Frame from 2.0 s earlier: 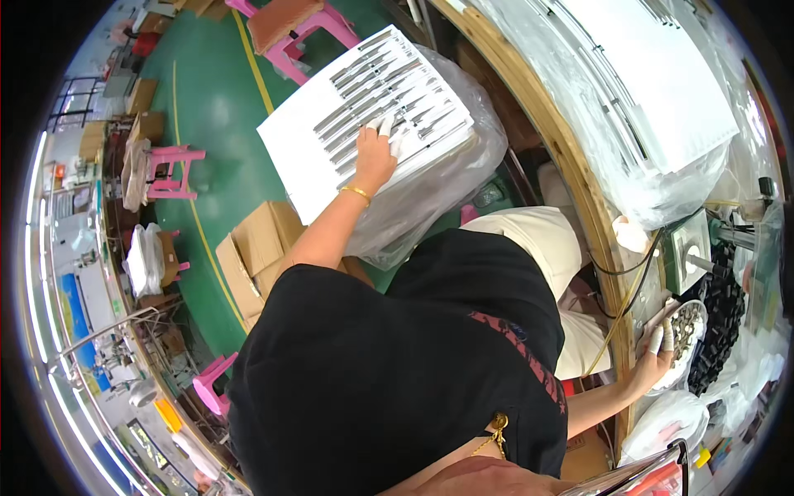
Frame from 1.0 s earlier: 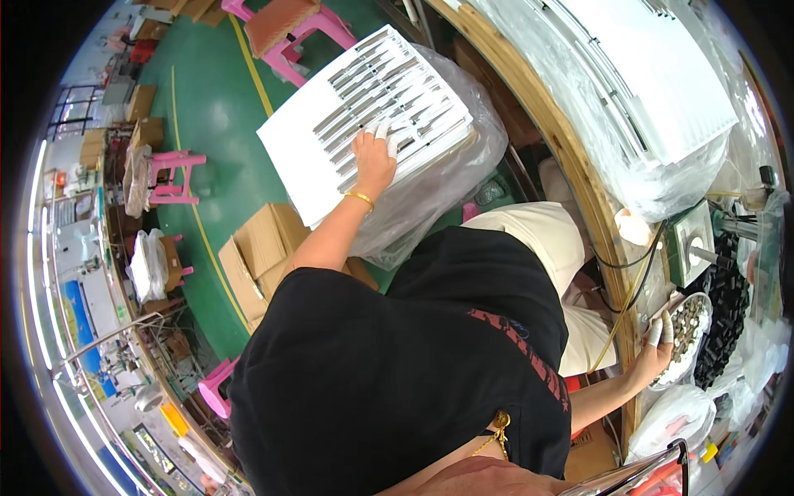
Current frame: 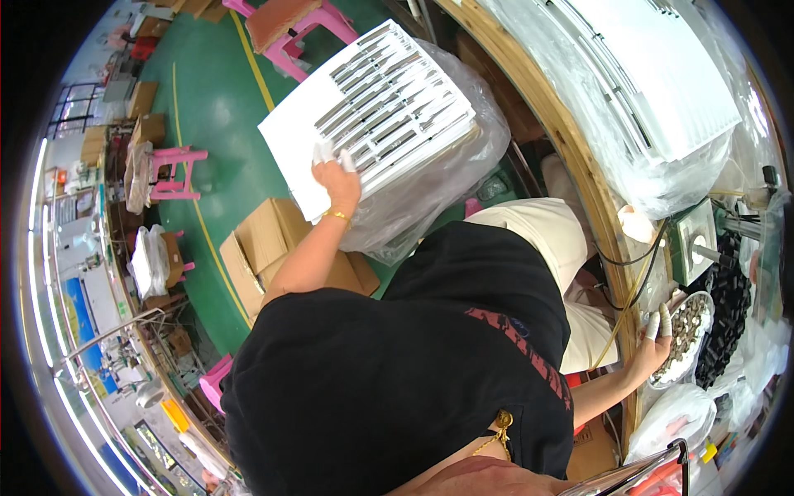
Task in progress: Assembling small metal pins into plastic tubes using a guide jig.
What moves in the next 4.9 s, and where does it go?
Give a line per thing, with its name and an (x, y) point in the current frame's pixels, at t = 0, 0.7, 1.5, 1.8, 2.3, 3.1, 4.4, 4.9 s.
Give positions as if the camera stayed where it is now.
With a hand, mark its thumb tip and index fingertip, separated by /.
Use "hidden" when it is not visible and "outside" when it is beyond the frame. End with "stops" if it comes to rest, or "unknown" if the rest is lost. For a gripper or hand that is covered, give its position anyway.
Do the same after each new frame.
silver metal tube: hidden hidden outside outside outside (683, 214) (664, 243) (670, 241)
silver metal tube: hidden hidden outside outside outside (678, 200) (657, 233) (664, 231)
silver metal tube: hidden hidden hidden hidden hidden (669, 193) (652, 225) (656, 226)
black plastic sleeve: hidden hidden hidden hidden (732, 309) (731, 269) stops
bunch of silver metal tubes: (352, 149) (356, 133) hidden hidden hidden hidden hidden hidden
left hand: (346, 153)/(331, 142) (404, 105)/(387, 76) outside outside outside (673, 230)/(681, 218) (653, 260)/(665, 246) (659, 254)/(673, 240)
right hand: (654, 315)/(660, 305) (640, 309)/(650, 302) (696, 328)/(702, 325) (719, 302)/(721, 295) (712, 301)/(722, 299) (649, 271)/(658, 267) (669, 366)/(671, 365) (662, 356)/(665, 358)

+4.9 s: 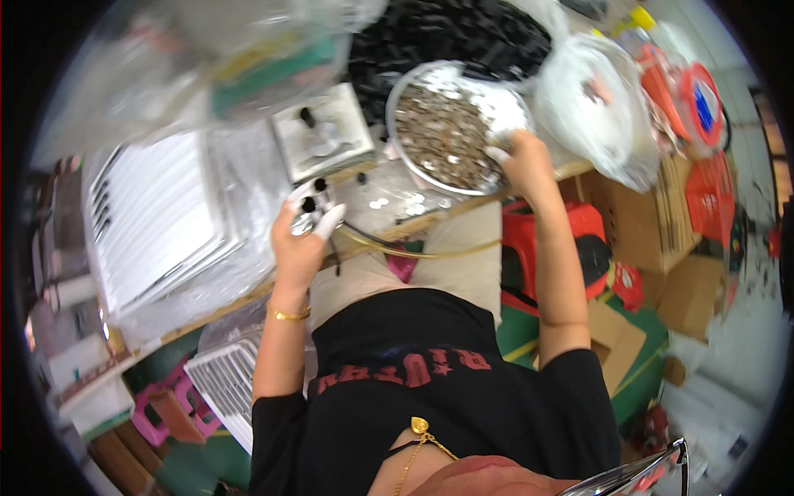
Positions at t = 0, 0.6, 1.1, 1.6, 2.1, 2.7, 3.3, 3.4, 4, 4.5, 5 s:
silver metal tube: (321, 192) (347, 141) (353, 157) (336, 179) (357, 140) (322, 124) (325, 113) (323, 115) (325, 121) (275, 167) (279, 225)
silver metal tube: (309, 207) (337, 142) (345, 161) (323, 182) (300, 208) (285, 195) (280, 180) (274, 184) (309, 124) (266, 194) (282, 237)
silver metal tube: (301, 223) (329, 148) (338, 169) (314, 191) (288, 217) (272, 198) (277, 198) (274, 201) (305, 140) (264, 220) (282, 207)
black plastic sleeve: (361, 179) (361, 179) (361, 179) (361, 179) (361, 179) (361, 179) (361, 179) (361, 179) (376, 159) (327, 117) (327, 126)
left hand: (335, 209)/(322, 185) (354, 162)/(330, 157) (358, 184)/(338, 173) (340, 201)/(332, 189) (309, 189)/(317, 179) (297, 179)/(293, 167) (305, 176)/(295, 164) (300, 179)/(287, 168) (338, 130)/(324, 115) (289, 178)/(264, 160) (269, 243)/(268, 240)
right hand: (492, 149)/(497, 141) (398, 117)/(395, 108) (333, 127)/(333, 115) (333, 121)/(333, 106) (347, 144)/(332, 122) (319, 143)/(319, 113) (323, 129)/(328, 102) (331, 131)/(336, 95) (374, 169)/(374, 150) (324, 130)/(324, 106) (462, 101)/(462, 94)

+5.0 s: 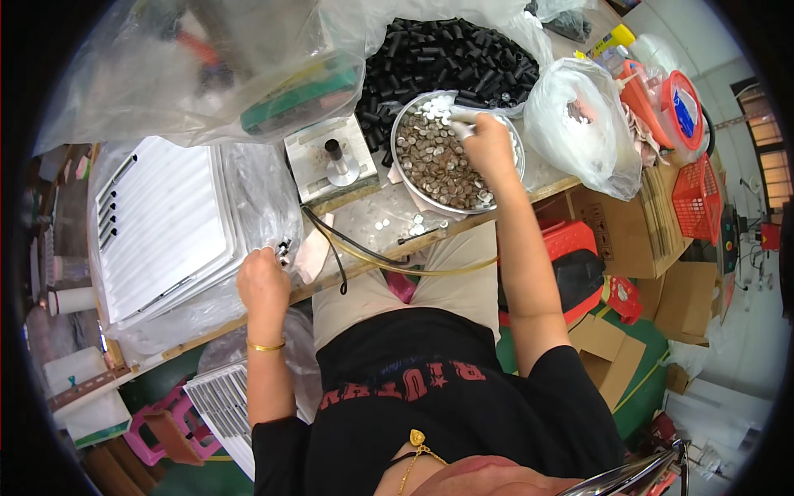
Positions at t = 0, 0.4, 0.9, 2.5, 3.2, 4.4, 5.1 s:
silver metal tube: (282, 248) (295, 213) (303, 205) (306, 224) (304, 197) (300, 176) (285, 263)
silver metal tube: (284, 259) (304, 204) (311, 197) (322, 211) (363, 157) (327, 144) (263, 271)
silver metal tube: (287, 227) (297, 221) (303, 213) (319, 239) hidden hidden (259, 281)
left hand: (271, 265)/(270, 262) (302, 210)/(294, 190) (303, 208)/(302, 197) (331, 197)/(337, 182) (330, 192)/(325, 182) (322, 157)/(310, 144) (264, 278)/(253, 262)
right hand: (451, 126)/(451, 120) (451, 122)/(452, 115) (448, 126)/(451, 118) (347, 143)/(342, 128) (355, 161)/(348, 138) (336, 168)/(340, 133) (402, 95)/(401, 91)

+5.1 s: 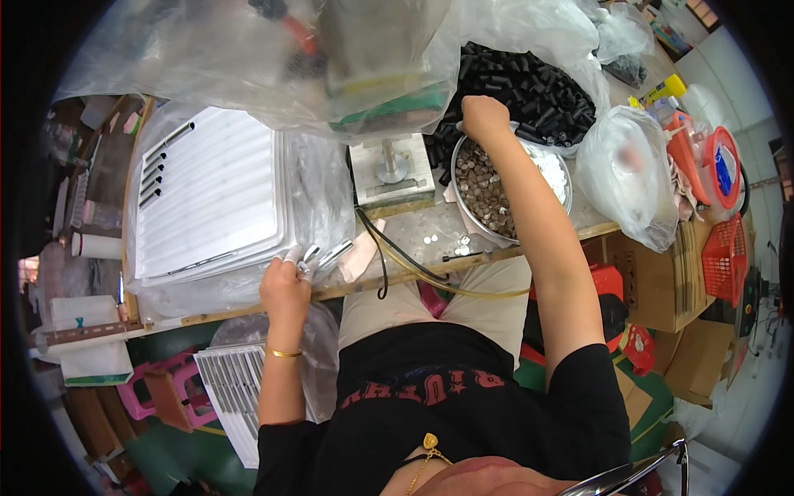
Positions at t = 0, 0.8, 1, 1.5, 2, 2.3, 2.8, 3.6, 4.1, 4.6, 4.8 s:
silver metal tube: (330, 257) (301, 268) stops
silver metal tube: (301, 269) (318, 243) (323, 237) (335, 218) (367, 219) (374, 200) (393, 188) (352, 206) (402, 214) (435, 140) (442, 132)
black plastic sleeve: hidden (418, 140) (396, 144) (392, 162) stops
left hand: (306, 267)/(300, 249) (407, 178)/(385, 178) (410, 180)/(387, 180) (368, 217)/(349, 192) (396, 222)/(384, 200) (403, 201)/(380, 178) (412, 191)/(389, 192) (382, 198)/(374, 179) (328, 175)/(394, 181) (413, 191)/(388, 165) (411, 192)/(389, 168)
right hand: (467, 117)/(466, 113) (416, 152)/(417, 132) (394, 156)/(396, 136) (541, 189)/(543, 182) (537, 199)/(539, 194) (533, 191)/(535, 182) (430, 170)/(407, 147) (414, 165)/(403, 153) (414, 189)/(398, 173) (412, 156)/(419, 143) (417, 147)/(420, 131)

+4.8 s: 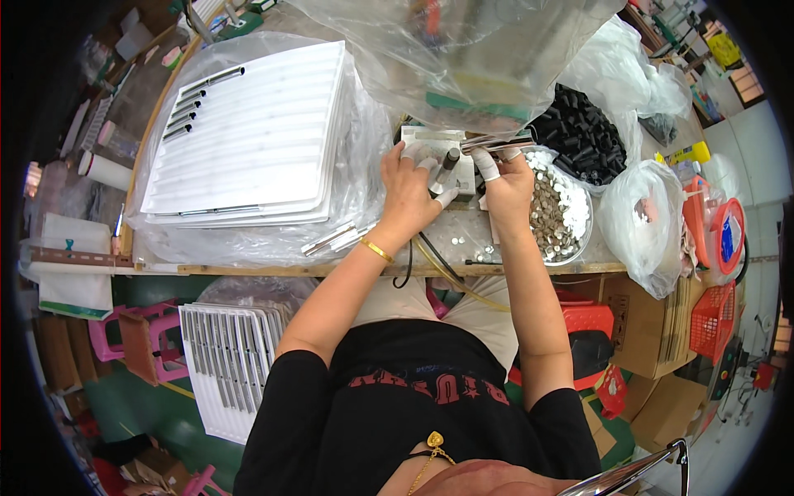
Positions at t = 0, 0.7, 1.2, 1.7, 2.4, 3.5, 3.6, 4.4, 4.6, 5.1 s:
silver metal tube: (499, 143) (506, 152) (513, 154) (416, 221) (387, 213) (411, 269) (415, 265) (484, 154) (451, 161) (444, 147)
left hand: (448, 191)/(433, 164) (448, 196)/(437, 165) (447, 194)/(433, 165) (436, 225)/(427, 203) (403, 212)/(407, 209) (450, 259)/(452, 242) (454, 262)/(461, 239) (449, 198)/(431, 174) (450, 196)/(437, 167) (451, 162)/(428, 144)
right hand: (474, 151)/(479, 136) (479, 164)/(485, 139) (493, 171)/(502, 153) (442, 238)/(438, 217) (469, 165)/(470, 154) (453, 255)/(429, 228) (454, 257)/(436, 227) (462, 166)/(470, 150) (449, 181)/(456, 155) (475, 176)/(487, 153)

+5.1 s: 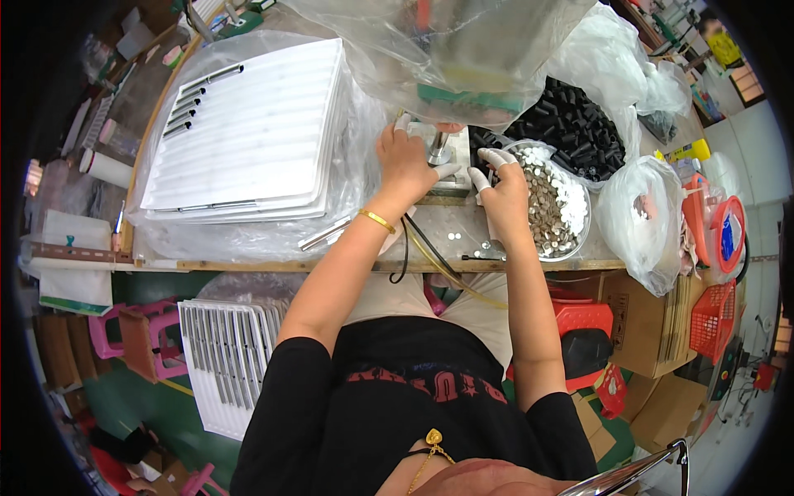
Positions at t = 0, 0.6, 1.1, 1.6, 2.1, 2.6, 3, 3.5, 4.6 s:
silver metal tube: (323, 236) (359, 214) (391, 226) (401, 211) (250, 370) (259, 413) (267, 424) hidden hidden
silver metal tube: (342, 238) (362, 227) (378, 239) (385, 229) (248, 374) (259, 414) (266, 424) hidden hidden
silver metal tube: (440, 144) (444, 144) (403, 235) (410, 217) (249, 371) (258, 415) (266, 425) hidden hidden
left hand: (448, 159)/(424, 141) (374, 228)/(363, 207) (381, 232)/(376, 228) (398, 213)/(398, 206) (261, 377)/(252, 374) (259, 424)/(257, 421) (277, 421)/(258, 420) (247, 401)/(228, 405) (168, 136)/(172, 125)
right hand: (472, 173)/(483, 150) (445, 163)/(461, 139) (403, 231)/(405, 223) (407, 227)/(406, 218) (420, 212)/(416, 203) (437, 208)/(436, 198) (442, 210)/(440, 198) (451, 229)/(447, 210) (510, 131)/(508, 130)

